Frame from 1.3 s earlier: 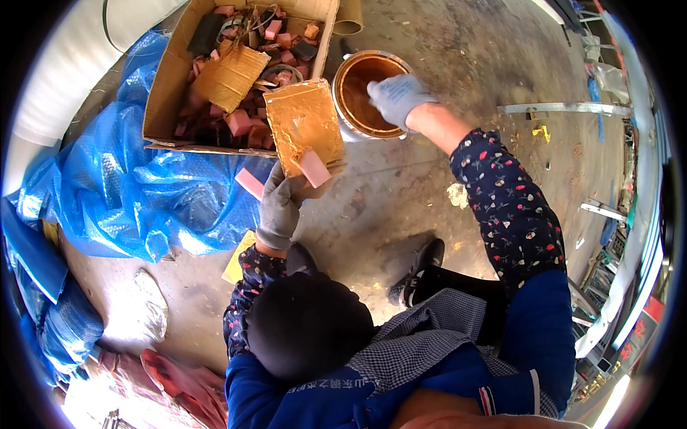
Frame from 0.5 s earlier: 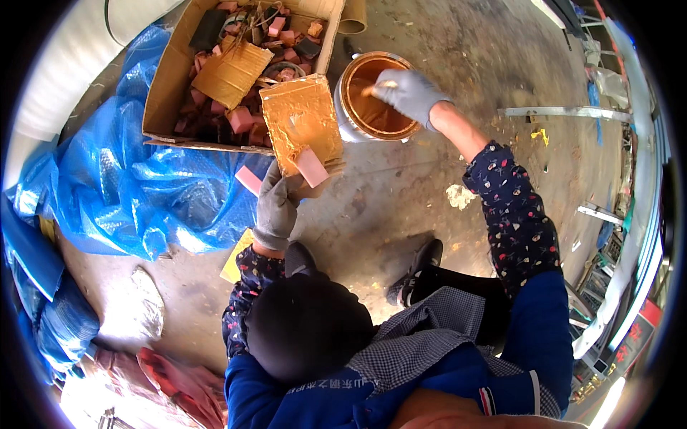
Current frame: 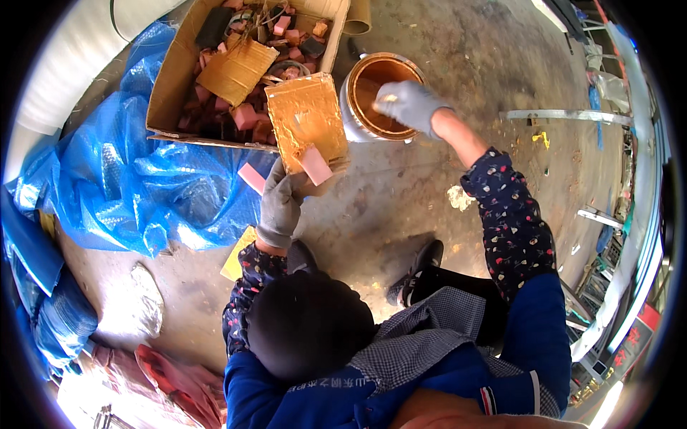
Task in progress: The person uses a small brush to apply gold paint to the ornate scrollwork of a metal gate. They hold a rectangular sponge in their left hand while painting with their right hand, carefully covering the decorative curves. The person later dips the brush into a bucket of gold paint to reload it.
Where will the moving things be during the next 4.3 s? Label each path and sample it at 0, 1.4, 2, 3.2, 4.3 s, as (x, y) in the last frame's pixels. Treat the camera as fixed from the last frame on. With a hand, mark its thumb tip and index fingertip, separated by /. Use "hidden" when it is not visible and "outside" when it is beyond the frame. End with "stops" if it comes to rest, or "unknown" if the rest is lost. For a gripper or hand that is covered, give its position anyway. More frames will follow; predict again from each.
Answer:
gold-painted cardboard palette: (307, 121) (337, 118) (342, 128) (347, 126) (328, 122)
small pink sponge with gold paint: (316, 165) (342, 162) (346, 168) (349, 167) (333, 166)
gold-coated hooked stirring rod: (384, 100) (469, 90) (433, 117) (433, 116) (423, 96)
left hand: (301, 177)/(303, 148) (324, 172)/(326, 141) (330, 180)/(332, 144) (333, 178)/(336, 146) (317, 177)/(317, 149)
right hand: (377, 107)/(383, 108) (544, 132)/(528, 135) (504, 143)/(490, 132) (498, 142)/(485, 134) (459, 99)/(452, 102)

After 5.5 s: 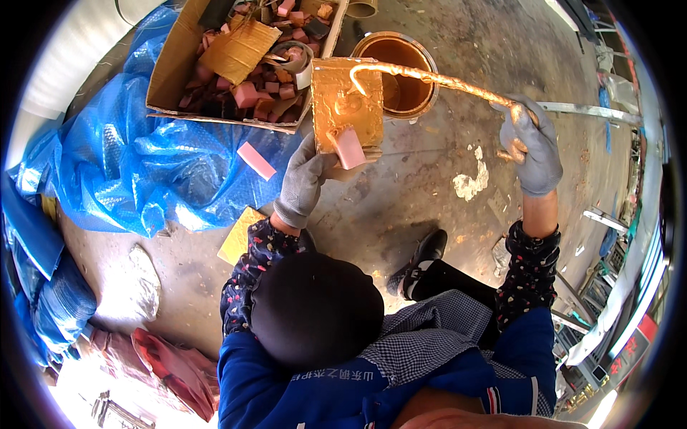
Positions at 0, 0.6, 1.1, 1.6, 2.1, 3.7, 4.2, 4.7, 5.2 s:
gold-painted cardboard palette: (348, 106) (349, 104) (350, 103) (345, 101) (330, 98) (339, 97) (320, 89) (641, 188) hidden
small pink sponge with gold paint: (349, 149) (350, 147) (351, 146) (348, 145) (333, 141) (341, 143) (315, 156) (605, 369) hidden
gold-coated hooked stirring rod: (438, 78) (437, 86) (440, 89) (455, 73) (398, 82) (435, 81) (423, 69) hidden hidden
left hand: (331, 159)/(336, 128) (332, 156)/(336, 126) (334, 154)/(337, 124) (330, 154)/(334, 124) (318, 152)/(323, 123) (326, 153)/(332, 124) (291, 160)/(295, 125) (597, 406)/(634, 313) unknown
right hand: (520, 108)/(500, 97) (511, 115)/(497, 106) (511, 117)/(497, 111) (516, 104)/(500, 101) (397, 83)/(404, 82) (466, 90)/(461, 89) (460, 283)/(456, 269) (403, 359)/(403, 354) unknown

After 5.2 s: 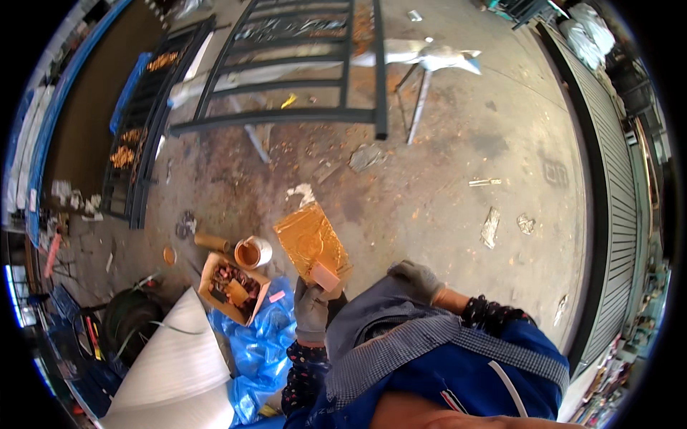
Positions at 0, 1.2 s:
gold-painted cardboard palette: (311, 245) (534, 67)
small pink sponge with gold paint: (324, 276) (540, 78)
left hand: (318, 284)/(314, 260) (536, 80)/(533, 77)
right hand: (396, 280)/(391, 275) (542, 88)/(544, 79)

